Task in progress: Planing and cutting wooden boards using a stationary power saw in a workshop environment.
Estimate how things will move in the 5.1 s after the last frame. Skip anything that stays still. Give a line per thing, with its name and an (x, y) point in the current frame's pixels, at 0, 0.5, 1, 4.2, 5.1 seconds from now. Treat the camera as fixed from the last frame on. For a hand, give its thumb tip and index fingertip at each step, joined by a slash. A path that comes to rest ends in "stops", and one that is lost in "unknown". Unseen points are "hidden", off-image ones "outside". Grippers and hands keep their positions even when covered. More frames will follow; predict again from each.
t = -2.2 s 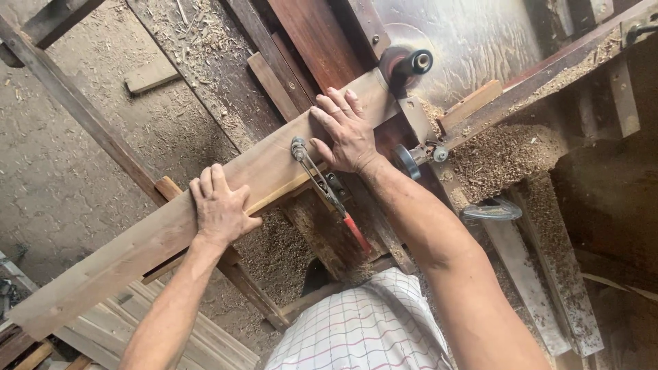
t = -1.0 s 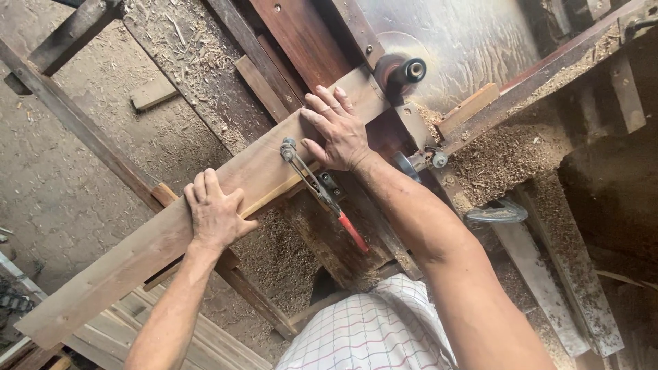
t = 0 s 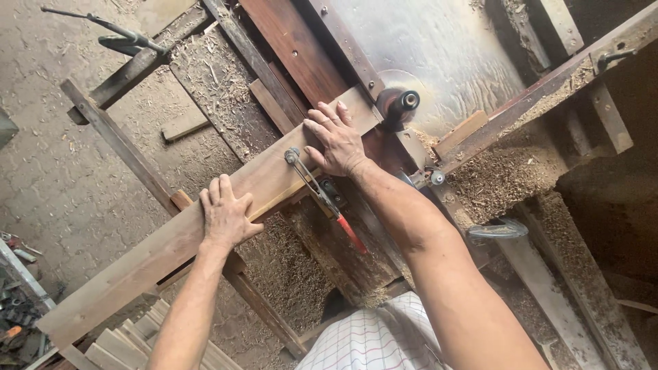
long pale wooden board: (213, 217) (194, 211) (188, 212) outside outside
red-brown wooden sliding carriage: (252, 218) (238, 203) (237, 195) outside outside
red-handled toggle clamp: (325, 198) (307, 183) (305, 176) outside outside
left hand: (263, 227)/(246, 208) (271, 200)/(247, 175) (266, 197)/(242, 165) outside outside
right hand: (308, 149)/(307, 119) (311, 163)/(318, 147) (324, 193)/(326, 190) outside outside

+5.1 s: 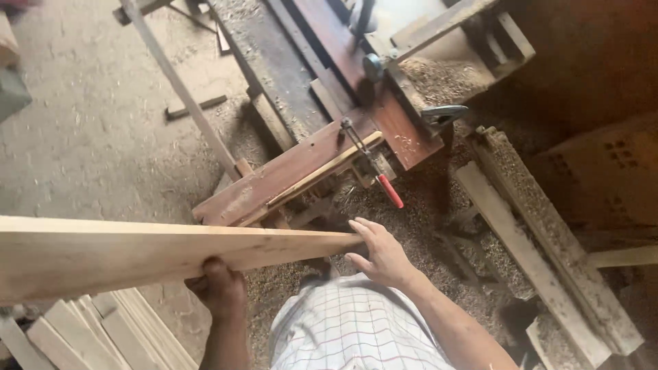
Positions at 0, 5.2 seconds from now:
long pale wooden board: (175, 255) (381, 110)
left hand: (220, 259)/(211, 242) (338, 31)/(316, 43)

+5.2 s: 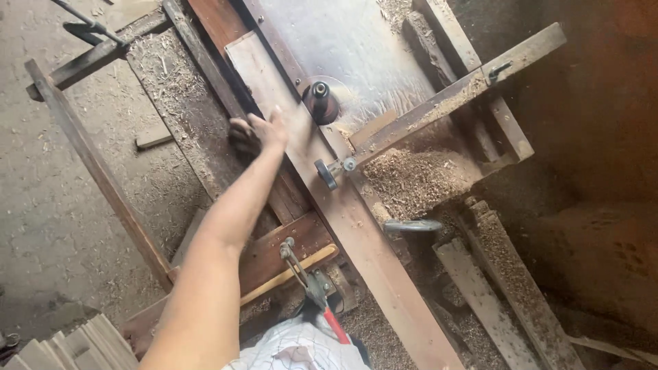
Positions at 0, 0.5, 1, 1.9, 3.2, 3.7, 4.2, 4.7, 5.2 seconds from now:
long pale wooden board: (334, 200) (327, 195) (320, 167) (299, 133) (284, 116) (296, 110) (282, 96) (277, 87) (290, 104)
left hand: (276, 107)/(253, 118) (292, 138)/(284, 146) (285, 114)/(274, 122) (255, 70)/(248, 76) (296, 144)/(284, 153) (293, 116)/(282, 123) (260, 85)/(259, 94) (305, 137)/(289, 146) (324, 186)/(312, 191)

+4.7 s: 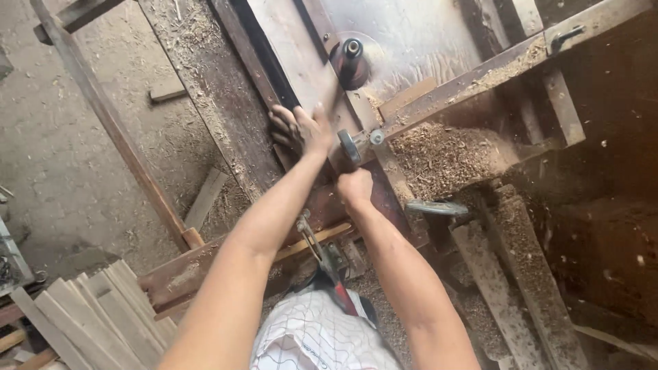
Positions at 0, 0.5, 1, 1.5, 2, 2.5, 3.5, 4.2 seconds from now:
long pale wooden board: (293, 46) (305, 66) (333, 92) (309, 70) (327, 79) (314, 64) (311, 51) (280, 14)
left hand: (318, 104)/(301, 112) (333, 156)/(320, 161) (345, 152)/(336, 156) (318, 130)/(306, 137) (329, 108)/(320, 113) (319, 90)/(309, 98) (295, 42)/(289, 53) (271, 8)/(269, 2)
right hand: (346, 176)/(343, 179) (414, 234)/(426, 221) (418, 227)/(456, 217) (414, 223)/(448, 209) (419, 219)/(455, 206) (415, 217)/(451, 202) (414, 213)/(448, 198) (412, 213)/(446, 197)

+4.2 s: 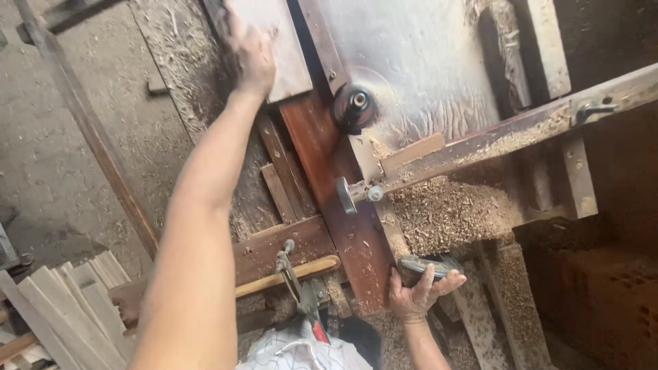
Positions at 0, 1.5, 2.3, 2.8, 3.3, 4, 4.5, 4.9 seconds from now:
long light-brown wooden board: (480, 324) (480, 324) (480, 324) (477, 274) (458, 299) outside outside (314, 344)
red-brown wooden sliding carriage: (242, 265) (213, 273) (203, 341) stops
left hand: (261, 35)/(261, 26) (264, 263)/(250, 246) outside (446, 310)/(476, 300) (449, 358)/(465, 348) outside outside outside
right hand: (394, 270)/(432, 266) (391, 312)/(429, 306) outside (284, 369)/(280, 361) outside outside outside outside

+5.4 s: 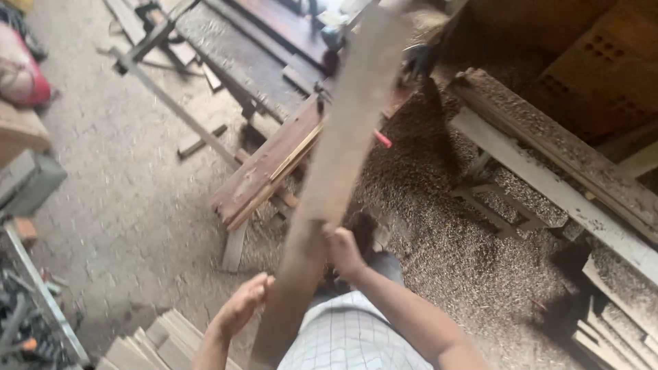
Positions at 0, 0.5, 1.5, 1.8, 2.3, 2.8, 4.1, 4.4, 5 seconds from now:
long light-brown wooden board: (329, 185) (262, 274) (237, 207) (231, 209) (261, 193) (269, 188) (270, 197) (271, 202) (247, 162)
red-brown wooden sliding carriage: (269, 164) (269, 164) (269, 164) (269, 164) (269, 164) (269, 164) (269, 164) (298, 162) (270, 131)
red-handled toggle clamp: (378, 137) (378, 137) (378, 137) (378, 137) (378, 137) (378, 137) (362, 165) (331, 152) (331, 152)
left hand: (265, 289)/(285, 283) (250, 275)/(257, 297) (280, 134)/(270, 154) (258, 146)/(250, 166) (305, 114)/(293, 137) (313, 129)/(290, 138) (328, 139)/(310, 122) (321, 159)/(307, 142) (287, 125)/(276, 113)
right hand: (335, 229)/(319, 239) (311, 194)/(311, 193) (368, 108)/(365, 111) (338, 90)/(344, 71) (362, 95)/(361, 84) (329, 102)/(326, 82) (368, 146)/(361, 146) (343, 97)/(344, 80) (304, 74)/(301, 56)

